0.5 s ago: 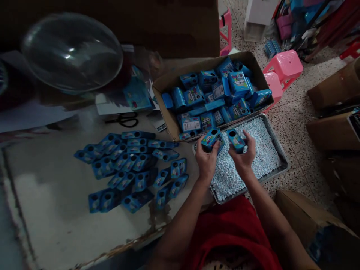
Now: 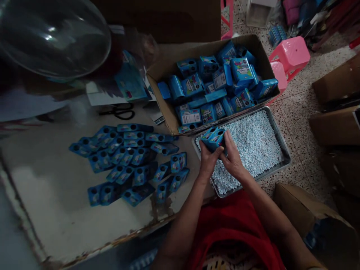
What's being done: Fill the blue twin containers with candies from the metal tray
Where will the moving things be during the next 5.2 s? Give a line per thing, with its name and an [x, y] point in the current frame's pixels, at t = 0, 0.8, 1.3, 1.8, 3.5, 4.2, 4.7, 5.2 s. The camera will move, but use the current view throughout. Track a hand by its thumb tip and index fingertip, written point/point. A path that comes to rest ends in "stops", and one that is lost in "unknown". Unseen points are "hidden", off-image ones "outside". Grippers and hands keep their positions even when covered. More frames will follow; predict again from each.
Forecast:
blue candy container: [209, 138] [200, 147] [217, 158] [227, 142] [224, 139] [225, 154] [222, 157] [214, 150]
blue candy container: [217, 140] [207, 153] [223, 163] [232, 150] [225, 147] [228, 161] [226, 164] [219, 155]
left hand: [223, 146]/[210, 134] [206, 150]/[202, 147] [220, 163]/[220, 156] [238, 155]/[227, 139] [227, 153]/[224, 133] [233, 165]/[225, 151] [229, 167]/[223, 153] [223, 160]/[213, 147]
right hand: [218, 151]/[224, 131] [242, 145]/[241, 135] [244, 150]/[245, 141] [250, 139]/[243, 139] [243, 126]/[242, 120] [252, 143]/[248, 148] [243, 148]/[233, 153] [235, 169]/[236, 158]

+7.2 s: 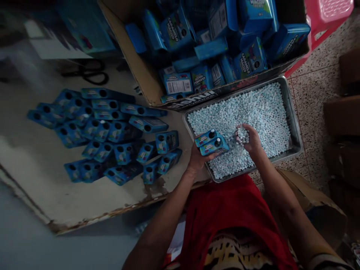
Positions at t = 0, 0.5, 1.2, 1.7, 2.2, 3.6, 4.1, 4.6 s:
blue candy container: [206, 139] [221, 142] [212, 141] [206, 142] [212, 141] hidden [88, 192] [88, 192]
blue candy container: [213, 147] [227, 150] [218, 151] [214, 151] [218, 147] hidden [103, 186] [103, 186]
blue candy container: [211, 49] [211, 49] [211, 49] [211, 49] [211, 49] [213, 41] [213, 51] [221, 96]
left hand: [218, 153]/[207, 138] [226, 153]/[221, 137] [224, 158]/[215, 138] [217, 157]/[203, 137] [220, 154]/[210, 137] unknown

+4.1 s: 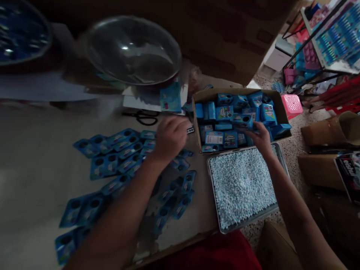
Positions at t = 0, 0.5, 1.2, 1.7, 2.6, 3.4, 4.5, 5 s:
blue candy container: [245, 130] [249, 154] [259, 167] [248, 166] [216, 170] hidden [238, 175] [246, 170]
blue candy container: [224, 113] [225, 113] [253, 167] [247, 179] [223, 179] hidden [243, 184] [248, 178]
left hand: [184, 132]/[190, 128] [210, 121]/[215, 118] [246, 161]/[243, 158] [250, 171]/[245, 166] [224, 183]/[217, 175] unknown
right hand: [246, 130]/[247, 124] [255, 160]/[253, 155] [257, 175]/[262, 168] [255, 178]/[254, 167] [270, 176]/[266, 172] [258, 171]/[252, 169] [278, 179]/[264, 183] [256, 163]/[253, 161]

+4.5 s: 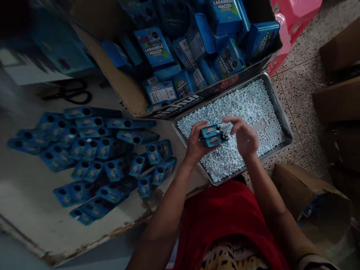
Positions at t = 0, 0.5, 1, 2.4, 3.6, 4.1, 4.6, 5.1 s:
blue candy container: [211, 131] [225, 123] [215, 131] [202, 125] [208, 134] [199, 128] [196, 136] [198, 139]
blue candy container: [215, 140] [226, 133] [218, 141] [209, 133] [213, 141] [205, 138] [202, 143] [203, 147]
left hand: [219, 144]/[207, 127] [231, 141]/[222, 119] [222, 145]/[210, 128] [219, 138]/[202, 125] [216, 146]/[205, 129] [212, 144]/[196, 125] [207, 148]/[193, 133] [205, 148]/[195, 135]
right hand: [250, 123]/[233, 133] [236, 112]/[234, 110] [247, 121]/[236, 124] [242, 123]/[240, 126] [223, 119]/[215, 132] [225, 110]/[234, 99] [225, 116]/[220, 125] [204, 108]/[200, 123]

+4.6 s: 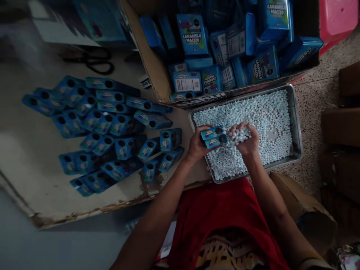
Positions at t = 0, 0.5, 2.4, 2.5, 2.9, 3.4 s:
blue candy container: [212, 133] [212, 137] hidden [111, 181] stops
blue candy container: [216, 142] [216, 145] hidden [124, 177] stops
blue candy container: [192, 35] [192, 35] [192, 35] [192, 35] [192, 35] [166, 45]
blue candy container: [242, 38] [242, 38] [242, 38] [242, 38] [242, 39] [223, 54]
right hand: [249, 122]/[240, 129] [235, 111]/[224, 125] [245, 96]/[250, 76] [254, 53]/[262, 44] [242, 49]/[258, 53] [230, 85]/[234, 71]

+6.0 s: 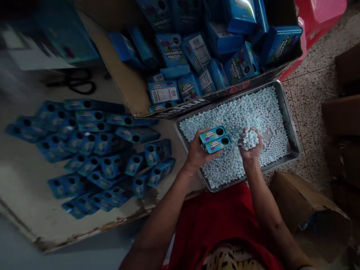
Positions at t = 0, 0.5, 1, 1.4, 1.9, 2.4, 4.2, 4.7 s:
blue candy container: [213, 135] [215, 139] [213, 142] [204, 136] [216, 134] [219, 139] [200, 135] [214, 136]
blue candy container: [217, 145] [217, 149] [217, 149] [207, 145] [219, 142] [225, 147] [205, 145] [217, 145]
left hand: [223, 152]/[211, 131] [220, 153]/[215, 134] [220, 152]/[214, 136] [211, 153]/[204, 132] [223, 151]/[215, 128] [228, 152]/[218, 134] [214, 150]/[197, 134] [222, 149]/[211, 133]

